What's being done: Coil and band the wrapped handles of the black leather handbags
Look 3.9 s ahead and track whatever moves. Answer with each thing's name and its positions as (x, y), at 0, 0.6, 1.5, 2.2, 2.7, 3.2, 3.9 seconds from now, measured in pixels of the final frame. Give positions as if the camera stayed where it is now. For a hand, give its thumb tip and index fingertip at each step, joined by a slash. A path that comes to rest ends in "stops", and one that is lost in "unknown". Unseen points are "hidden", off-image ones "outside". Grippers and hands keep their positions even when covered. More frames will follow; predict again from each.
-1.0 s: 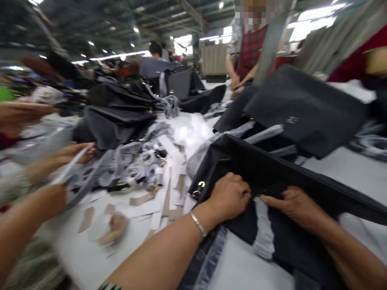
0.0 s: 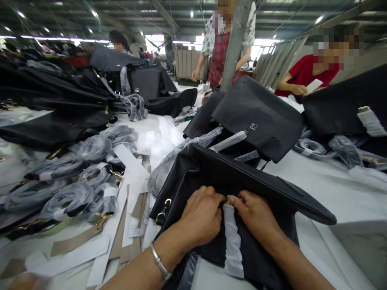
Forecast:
black leather handbag with wrapped handles: (233, 211) (224, 202) (242, 233) (252, 238) (257, 244) (253, 243) (253, 246)
left hand: (218, 209)/(227, 203) (225, 205)/(231, 200) (227, 212)/(233, 203) (229, 229)/(234, 228) (230, 233)/(234, 242) (228, 219)/(238, 216) (240, 226)/(246, 220)
right hand: (231, 195)/(237, 207) (233, 198)/(229, 197) (230, 198)/(228, 198) (232, 210)/(227, 204) (233, 209)/(233, 211) (236, 209)/(232, 209) (239, 200)/(236, 206)

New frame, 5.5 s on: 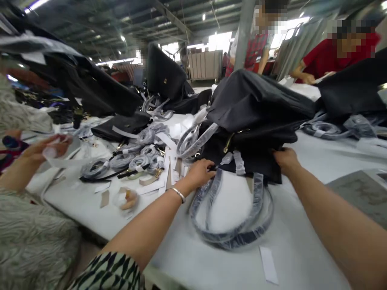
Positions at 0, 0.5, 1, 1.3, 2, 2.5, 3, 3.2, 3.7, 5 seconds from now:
black leather handbag with wrapped handles: (242, 159) (241, 166) (246, 170) (244, 174) (249, 184) (250, 178) (248, 178) (249, 181) (248, 180) (247, 197)
left hand: (215, 172)/(215, 165) (225, 263)/(223, 241) (225, 269)/(216, 258) (224, 258)/(209, 252) (256, 261)/(238, 241) outside outside outside outside/(245, 279) (249, 252)/(241, 246)

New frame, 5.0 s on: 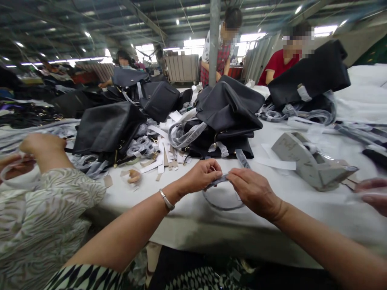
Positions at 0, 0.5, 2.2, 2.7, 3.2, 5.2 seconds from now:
black leather handbag with wrapped handles: (221, 147) (227, 142) (220, 148) (215, 149) (211, 150) (218, 145)
coiled plastic-wrapped shoulder strap: hidden hidden hidden hidden (144, 141) (225, 192)
left hand: (224, 173)/(220, 175) (224, 198)/(223, 202) (222, 208)/(219, 206) unknown
right hand: (233, 180)/(226, 177) (236, 210)/(240, 209) unknown

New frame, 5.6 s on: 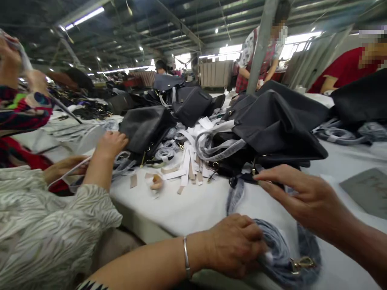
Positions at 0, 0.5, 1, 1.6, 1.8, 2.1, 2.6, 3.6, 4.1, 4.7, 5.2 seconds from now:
black leather handbag with wrapped handles: (263, 165) (245, 176) (248, 172) (253, 165) (258, 172) (267, 174) (279, 177) (289, 185) (273, 180) (284, 182) (276, 178)
coiled plastic-wrapped shoulder strap: (271, 246) hidden hidden (267, 242) (272, 245) (278, 251) (281, 247) (273, 236) (277, 222) stops
white and brown paper strip: hidden (175, 176) (174, 174) (243, 170) (343, 236) (354, 239) (345, 224) outside outside outside (270, 270)
left hand: (261, 272)/(266, 255) (220, 212)/(219, 208) (134, 138)/(139, 141) (252, 248)/(254, 239) (262, 273)/(270, 263) (260, 263)/(277, 263) (265, 265)/(274, 257) (275, 256)/(265, 240) (272, 238)/(269, 230) (271, 244)/(260, 228) (270, 255)/(269, 233)
right hand: (267, 188)/(258, 184) (187, 168)/(189, 172) (183, 174)/(184, 172) (264, 181)/(276, 193) (375, 258)/(375, 258) outside/(383, 255) (372, 251)/(359, 249) (277, 263)/(263, 258) (267, 239)/(259, 233) (265, 223)/(255, 211) (276, 257)/(268, 239)

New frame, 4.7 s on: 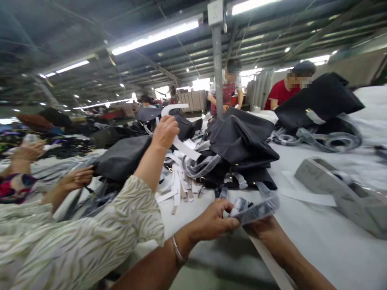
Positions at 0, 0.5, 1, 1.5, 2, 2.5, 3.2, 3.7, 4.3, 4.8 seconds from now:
black leather handbag with wrapped handles: (241, 177) (238, 177) (240, 181) (233, 178) (234, 178) (236, 180) (235, 182) (235, 181) (237, 180) (230, 181)
coiled plastic-wrapped shoulder strap: (242, 209) (245, 211) (252, 231) (246, 227) (246, 229) (252, 231) (256, 238) (257, 242) stops
white and brown paper strip: (265, 256) (244, 246) (248, 264) (253, 284) (255, 280) (261, 277) (252, 259) (264, 275) (261, 264) hidden
left hand: (240, 224)/(234, 218) (245, 238)/(242, 220) (252, 242)/(250, 232) (246, 249)/(253, 236) (246, 251)/(249, 233) (248, 247)/(255, 238) (249, 262)/(261, 254) (256, 269)/(267, 259) (256, 268)/(265, 256) (261, 271)/(258, 260)
right hand: (235, 211)/(230, 206) (247, 236)/(241, 225) (261, 223)/(256, 221) (253, 227)/(250, 234) (260, 234)/(253, 235) (267, 244)/(259, 236) (265, 261)/(255, 255) (281, 261)/(269, 248) (272, 202)/(263, 190) (219, 196)/(222, 199)

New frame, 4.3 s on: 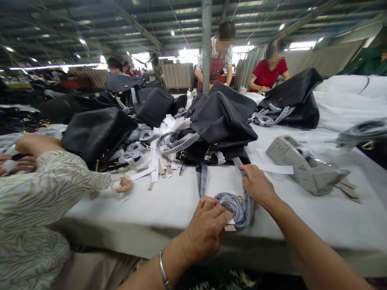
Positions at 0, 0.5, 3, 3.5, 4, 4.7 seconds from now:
right hand: (247, 175)/(241, 165) (199, 172)/(202, 175) (200, 173)/(199, 172) (200, 176)/(199, 175) (200, 177)/(199, 178) (198, 160)/(198, 162)

